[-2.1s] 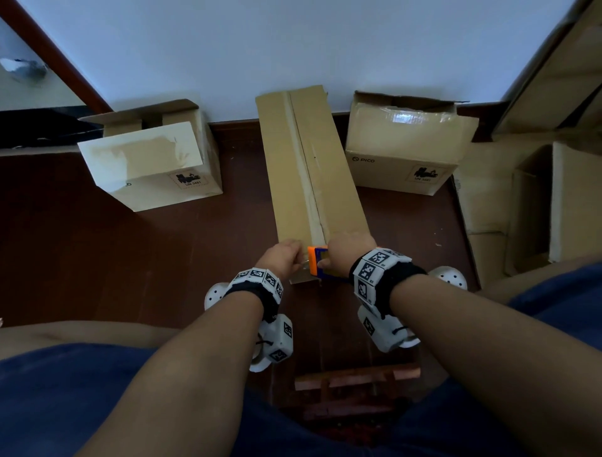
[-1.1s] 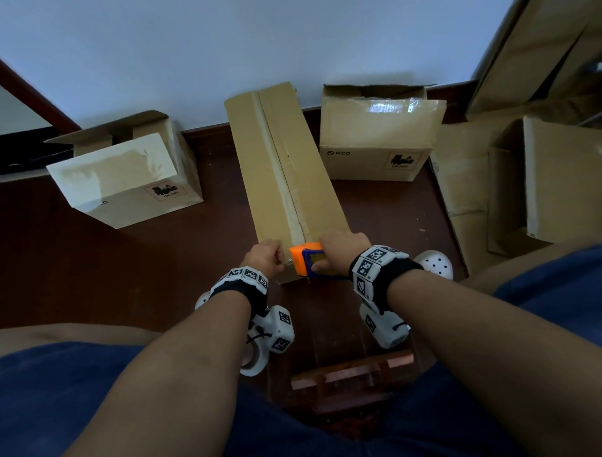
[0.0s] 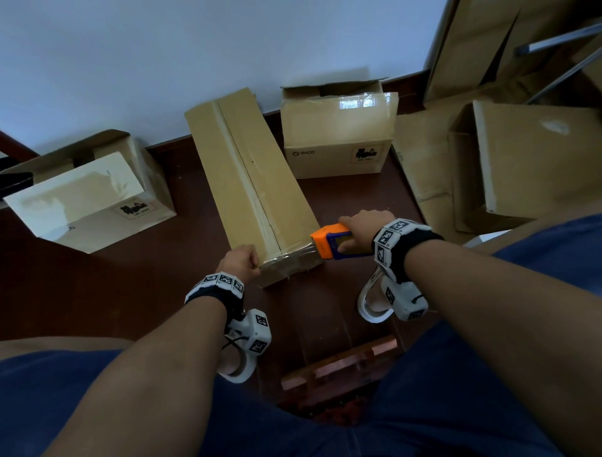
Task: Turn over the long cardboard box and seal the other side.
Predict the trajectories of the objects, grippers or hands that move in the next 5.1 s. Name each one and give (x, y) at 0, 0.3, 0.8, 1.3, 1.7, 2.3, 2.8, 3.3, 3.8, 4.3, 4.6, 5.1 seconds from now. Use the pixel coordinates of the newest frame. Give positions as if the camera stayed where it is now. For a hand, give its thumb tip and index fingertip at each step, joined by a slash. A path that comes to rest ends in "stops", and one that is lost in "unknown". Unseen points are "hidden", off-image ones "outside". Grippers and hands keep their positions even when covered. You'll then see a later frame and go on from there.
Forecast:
orange and blue tape dispenser: (335, 241) (336, 242) (337, 241) (369, 225) (364, 228) (346, 228) (338, 228) (337, 215) (336, 205) (333, 215) stops
left hand: (254, 272)/(255, 266) (255, 272)/(255, 267) (255, 271)/(254, 265) (256, 271)/(254, 264) (255, 271)/(254, 264) (257, 271)/(254, 261) (259, 272)/(254, 262) (257, 273)/(252, 263) (274, 261)/(266, 257) (291, 261)/(277, 254) (302, 245)/(292, 242) (306, 249)/(300, 238)
right hand: (337, 248)/(345, 226) (339, 248)/(346, 225) (340, 246)/(345, 221) (368, 232)/(374, 209) (363, 234)/(380, 224) (341, 233)/(356, 232) (333, 228)/(349, 230) (335, 214)/(348, 202) (331, 229)/(317, 233) (332, 237)/(315, 236) (330, 236)/(316, 236) (336, 240)/(316, 236)

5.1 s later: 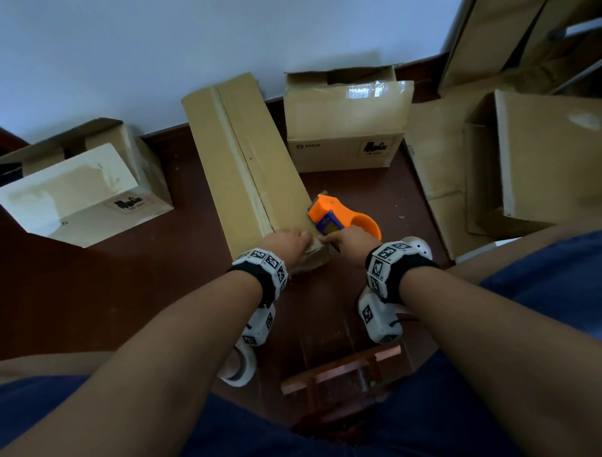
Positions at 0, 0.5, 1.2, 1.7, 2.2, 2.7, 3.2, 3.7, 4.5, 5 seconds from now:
long cardboard box: (249, 167) (249, 167) (249, 167) (249, 167) (249, 167) (245, 172) (246, 172) (246, 174) (262, 177) (260, 198)
orange and blue tape dispenser: (341, 219) (382, 210) (388, 208) (378, 213) (372, 216) (335, 223) (329, 229) (330, 229) (361, 215) (377, 221)
left hand: (309, 252)/(303, 239) (331, 244)/(330, 242) (332, 244)/(325, 241) (327, 242)/(324, 242) (327, 233)/(328, 211) (263, 257)/(212, 233) (258, 259)/(218, 233) (231, 287)/(230, 237) (258, 240)/(241, 211) (266, 260)/(248, 235)
right hand: (341, 245)/(320, 239) (376, 218)/(357, 219) (383, 216)/(363, 218) (376, 221)/(357, 223) (371, 224)/(353, 227) (301, 239)/(316, 238) (296, 242)/(314, 243) (302, 239)/(315, 241) (332, 234)/(344, 238) (350, 234)/(363, 253)

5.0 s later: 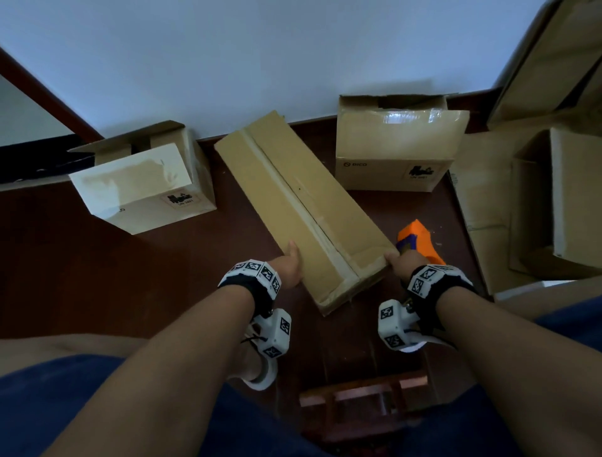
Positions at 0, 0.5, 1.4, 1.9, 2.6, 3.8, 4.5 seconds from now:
long cardboard box: (303, 207) (303, 204) (284, 228) (220, 219) (237, 181) (261, 201) (282, 190)
orange and blue tape dispenser: (418, 244) (434, 231) (426, 225) (375, 192) (342, 168) (313, 204) (333, 189)
left hand: (303, 267)/(288, 241) (292, 250)/(310, 214) (305, 267)/(294, 254) (253, 247)/(240, 236) (222, 185)/(215, 182) (214, 257)/(175, 235) (247, 248)/(213, 250)
right hand: (388, 253)/(399, 274) (393, 247)/(404, 259) (390, 253)/(399, 262) (361, 218)/(354, 219) (338, 192)/(326, 194) (307, 232)/(299, 225) (327, 217)/(317, 213)

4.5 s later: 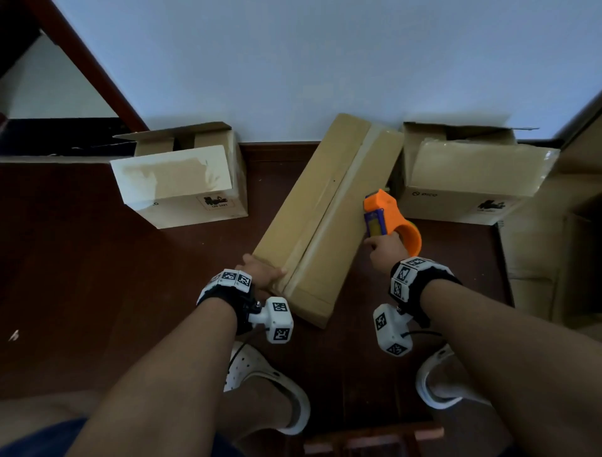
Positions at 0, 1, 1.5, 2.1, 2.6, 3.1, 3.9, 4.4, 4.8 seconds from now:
long cardboard box: (327, 212) (373, 217) stops
orange and blue tape dispenser: (388, 221) (407, 289) (407, 318) (392, 324) (387, 316) (375, 322) (408, 341) (394, 336) (391, 332)
left hand: (284, 268)/(246, 263) (362, 237)/(369, 238) (362, 283)/(367, 281) (346, 290)/(350, 295) (337, 283)/(341, 291) (326, 289)/(329, 296) (315, 311)/(312, 309) (310, 310)/(309, 304) (312, 310)/(310, 304)
right hand: (377, 250)/(365, 243) (421, 317)/(412, 243) (402, 315)/(409, 292) (383, 322)/(392, 298) (379, 316)/(388, 298) (366, 324)/(377, 304) (402, 344)/(430, 335) (393, 337)/(416, 341) (392, 330)/(415, 342)

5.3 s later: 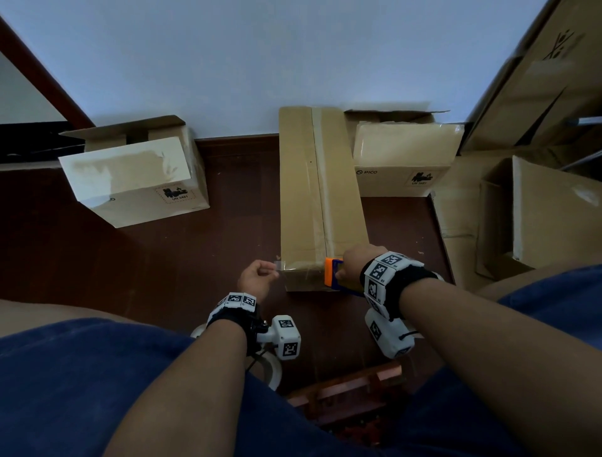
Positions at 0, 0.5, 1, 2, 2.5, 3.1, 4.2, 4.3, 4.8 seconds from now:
left hand: (276, 274)/(274, 270) (271, 271)/(275, 270) (280, 257)/(281, 255) (311, 275)/(305, 261) (313, 271)/(308, 257) (269, 255)/(270, 257) (279, 274)/(277, 271) (279, 273)/(278, 270) (282, 266)/(276, 265)
right hand: (339, 273)/(356, 275) (340, 270)/(354, 271) (340, 275)/(348, 271) (339, 270)/(356, 270) (340, 269)/(344, 264) (344, 274)/(355, 273) (342, 272)/(355, 272) (341, 271)/(354, 270) (337, 276)/(350, 275)

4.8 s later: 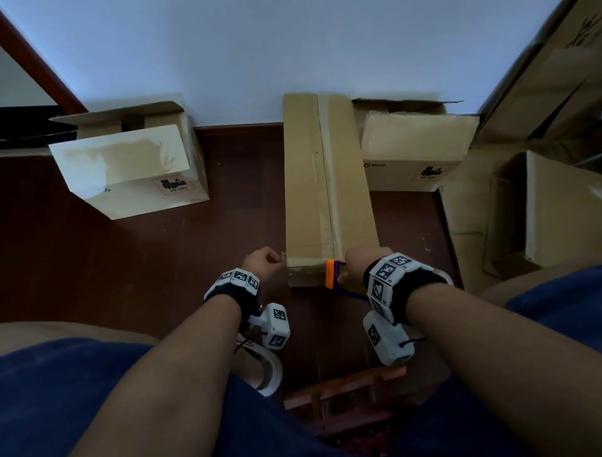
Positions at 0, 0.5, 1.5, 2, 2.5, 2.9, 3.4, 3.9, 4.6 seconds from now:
orange and blue tape dispenser: (339, 276) (339, 274) (342, 274) (348, 273) (358, 270) stops
left hand: (285, 264)/(279, 262) (284, 255)/(288, 266) (283, 269)/(284, 257) (316, 268)/(318, 261) (324, 265)/(320, 259) (319, 270)/(315, 261) (272, 252)/(276, 269) (299, 261)/(294, 259) (295, 260)/(290, 268)
right hand: (345, 276)/(360, 277) (344, 276)/(363, 277) (349, 275)/(368, 275) (355, 273)/(373, 273) (361, 275)/(382, 274) (364, 279)/(382, 270) (361, 276)/(380, 273) stops

